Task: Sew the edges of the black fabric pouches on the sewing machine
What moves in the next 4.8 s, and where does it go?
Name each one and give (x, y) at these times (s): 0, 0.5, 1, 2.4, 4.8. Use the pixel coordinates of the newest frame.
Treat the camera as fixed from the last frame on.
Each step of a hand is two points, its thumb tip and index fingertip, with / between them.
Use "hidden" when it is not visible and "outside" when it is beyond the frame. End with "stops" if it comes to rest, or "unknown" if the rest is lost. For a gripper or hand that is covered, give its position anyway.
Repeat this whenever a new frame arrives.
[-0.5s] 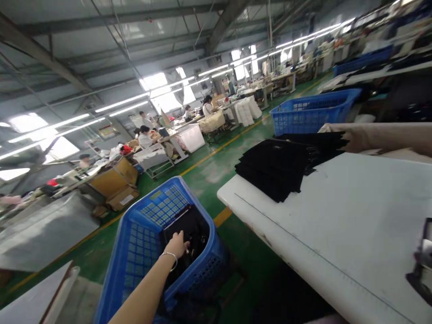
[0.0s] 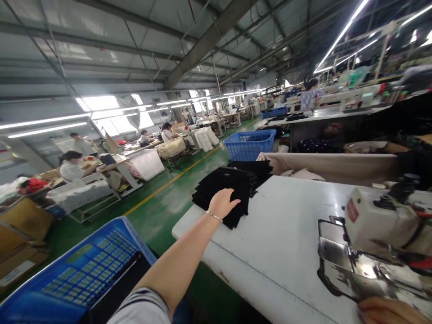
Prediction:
black fabric pouch with small label: (221, 188) (251, 206) (256, 250) outside (301, 266)
left hand: (240, 199)/(235, 192) (286, 211)/(278, 214) (302, 287)/(290, 258) outside (344, 246)/(340, 243)

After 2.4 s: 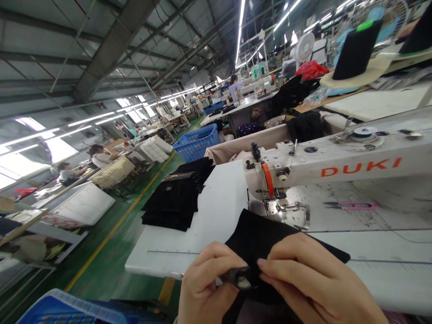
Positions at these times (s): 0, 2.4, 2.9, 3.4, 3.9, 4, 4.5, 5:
black fabric pouch with small label: (270, 252) (240, 234) (240, 237) (240, 235) (239, 233) stops
left hand: (244, 279)/(249, 273) (261, 201)/(261, 200) (265, 219)/(270, 210) (265, 218)/(271, 210) (264, 216)/(271, 210) (264, 216)/(271, 210) (266, 261)/(277, 245) (256, 244)/(266, 236)
right hand: (272, 271)/(261, 272) (276, 224)/(265, 222) (279, 227)/(268, 224) (279, 227)/(268, 225) (278, 226)/(268, 223) (277, 227)/(267, 224) (306, 218)/(291, 212) (292, 266)/(284, 258)

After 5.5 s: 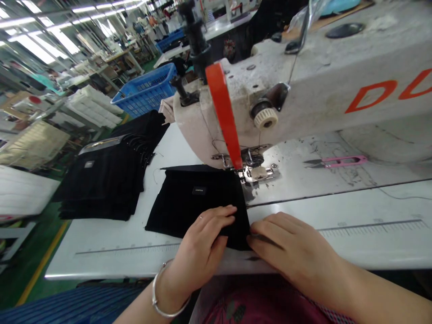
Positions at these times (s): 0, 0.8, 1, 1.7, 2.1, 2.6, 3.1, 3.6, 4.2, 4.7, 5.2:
black fabric pouch with small label: (200, 207) (210, 212) (211, 213) (201, 208) (199, 208) (201, 207) (201, 208) (199, 206) (198, 192) (196, 179) (197, 179)
left hand: (219, 234)/(236, 222) (234, 178)/(229, 179) (232, 184)/(232, 186) (217, 233)/(231, 227) (210, 231)/(222, 222) (232, 243)/(245, 232) (241, 247)/(253, 242) (245, 253)/(255, 250) (242, 234)/(249, 234) (234, 209)/(245, 209) (236, 213)/(246, 211)
right hand: (260, 248)/(249, 247) (258, 260)/(256, 255) (257, 261)/(255, 255) (264, 252)/(261, 255) (258, 254)/(253, 245) (263, 253)/(254, 253) (264, 259)/(257, 263) (267, 260)/(254, 257) (260, 242)/(245, 237) (259, 218)/(249, 219) (258, 220)/(245, 213)

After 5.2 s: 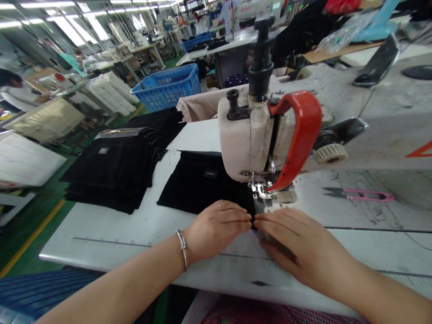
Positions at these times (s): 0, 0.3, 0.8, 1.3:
black fabric pouch with small label: (209, 185) (206, 176) (205, 159) (203, 158)
left hand: (246, 229)/(256, 228) (241, 213)/(252, 212) (237, 187)/(246, 191) (229, 181)/(242, 178)
right hand: (268, 241)/(255, 231) (265, 230)/(253, 214) (261, 212)/(255, 200) (266, 207)/(260, 203)

